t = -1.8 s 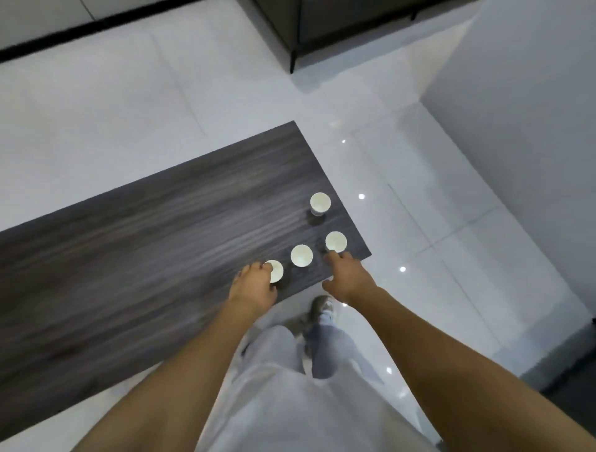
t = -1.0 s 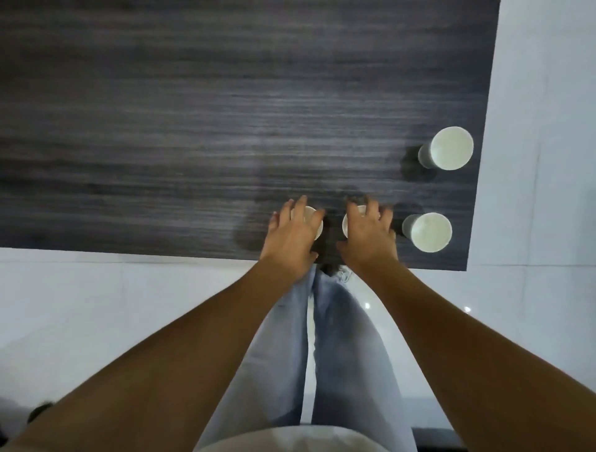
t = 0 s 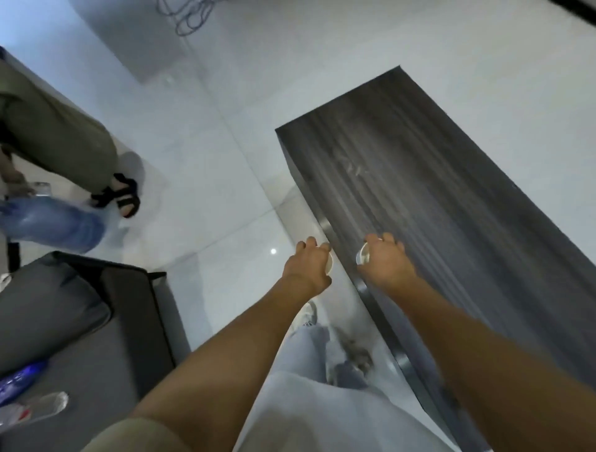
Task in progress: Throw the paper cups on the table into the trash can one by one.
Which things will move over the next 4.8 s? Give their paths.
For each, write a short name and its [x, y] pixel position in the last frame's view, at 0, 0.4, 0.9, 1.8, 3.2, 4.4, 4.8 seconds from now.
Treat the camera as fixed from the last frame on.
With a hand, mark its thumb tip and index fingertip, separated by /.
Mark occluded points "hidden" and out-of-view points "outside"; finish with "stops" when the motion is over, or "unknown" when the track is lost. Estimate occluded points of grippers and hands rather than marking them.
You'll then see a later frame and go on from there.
white paper cup: [327, 261] [239, 217] [196, 141] outside outside outside outside
white paper cup: [363, 254] [271, 207] [226, 126] outside outside outside outside
left hand: [328, 275]/[327, 245] [238, 228]/[236, 205] [193, 147]/[193, 133] outside outside outside outside
right hand: [362, 265]/[365, 242] [265, 217]/[269, 194] [222, 132]/[226, 117] outside outside outside outside

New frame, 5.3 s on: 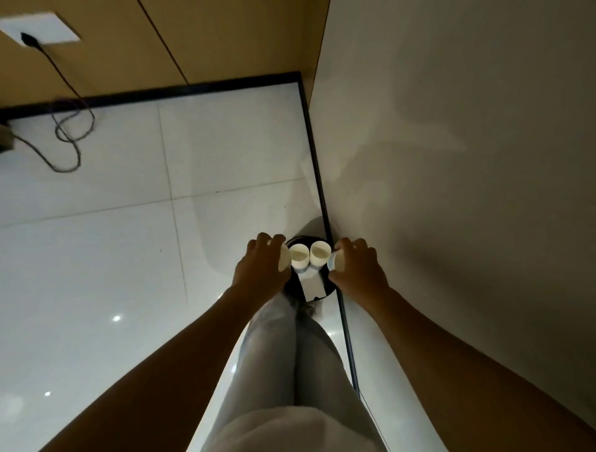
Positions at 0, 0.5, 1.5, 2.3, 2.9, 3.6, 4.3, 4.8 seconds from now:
white paper cup: [283, 258] [296, 246] [301, 252] hidden hidden hidden hidden hidden
white paper cup: [336, 262] [318, 246] [317, 250] hidden hidden hidden hidden hidden
left hand: [290, 266]/[282, 236] [300, 249]/[298, 228] [304, 260]/[300, 235] outside outside outside outside unknown
right hand: [328, 269]/[338, 242] [312, 251]/[319, 234] [311, 262]/[315, 239] outside/[35, 438] outside outside outside unknown

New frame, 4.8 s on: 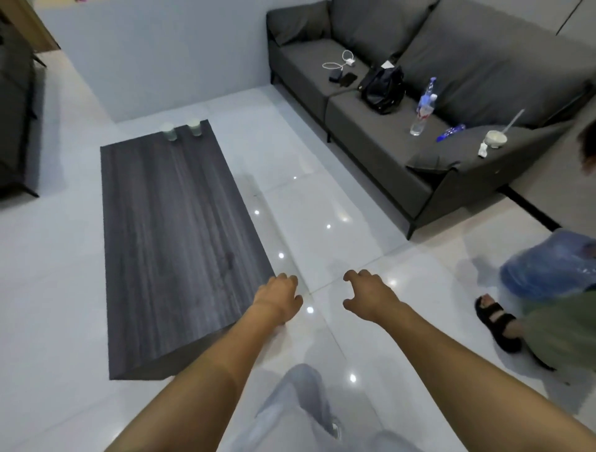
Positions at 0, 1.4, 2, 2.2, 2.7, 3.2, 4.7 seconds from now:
white paper cup: [170, 131] [170, 131] [170, 131] [170, 131] [170, 131] [171, 130] [285, 224]
white paper cup: [196, 128] [196, 128] [196, 128] [196, 128] [196, 128] [194, 125] [238, 222]
left hand: [298, 292]/[291, 287] [222, 91]/[216, 96] [175, 81]/[171, 89] [166, 84]/[165, 91] [173, 116]/[162, 115] [174, 126]/[168, 126] [280, 211]/[281, 230]
right hand: [347, 298]/[347, 275] [244, 83]/[237, 81] [194, 78]/[188, 79] [188, 83]/[182, 85] [192, 118]/[183, 119] [194, 121]/[184, 124] [244, 210]/[236, 227]

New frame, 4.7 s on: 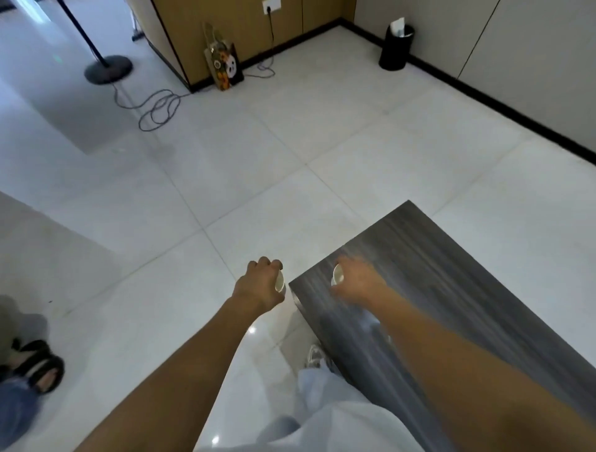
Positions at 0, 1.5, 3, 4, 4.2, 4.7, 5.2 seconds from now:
white paper cup: [278, 281] [303, 33] outside outside outside [395, 20] [395, 26]
white paper cup: [338, 276] [332, 33] outside outside outside [399, 18] [399, 26]
left hand: [284, 289]/[279, 263] [302, 25]/[307, 19] outside outside outside [399, 15]/[393, 15] [400, 22]/[392, 21]
right hand: [334, 286]/[336, 265] [326, 31]/[335, 28] outside outside outside [399, 15]/[396, 16] [400, 25]/[394, 23]

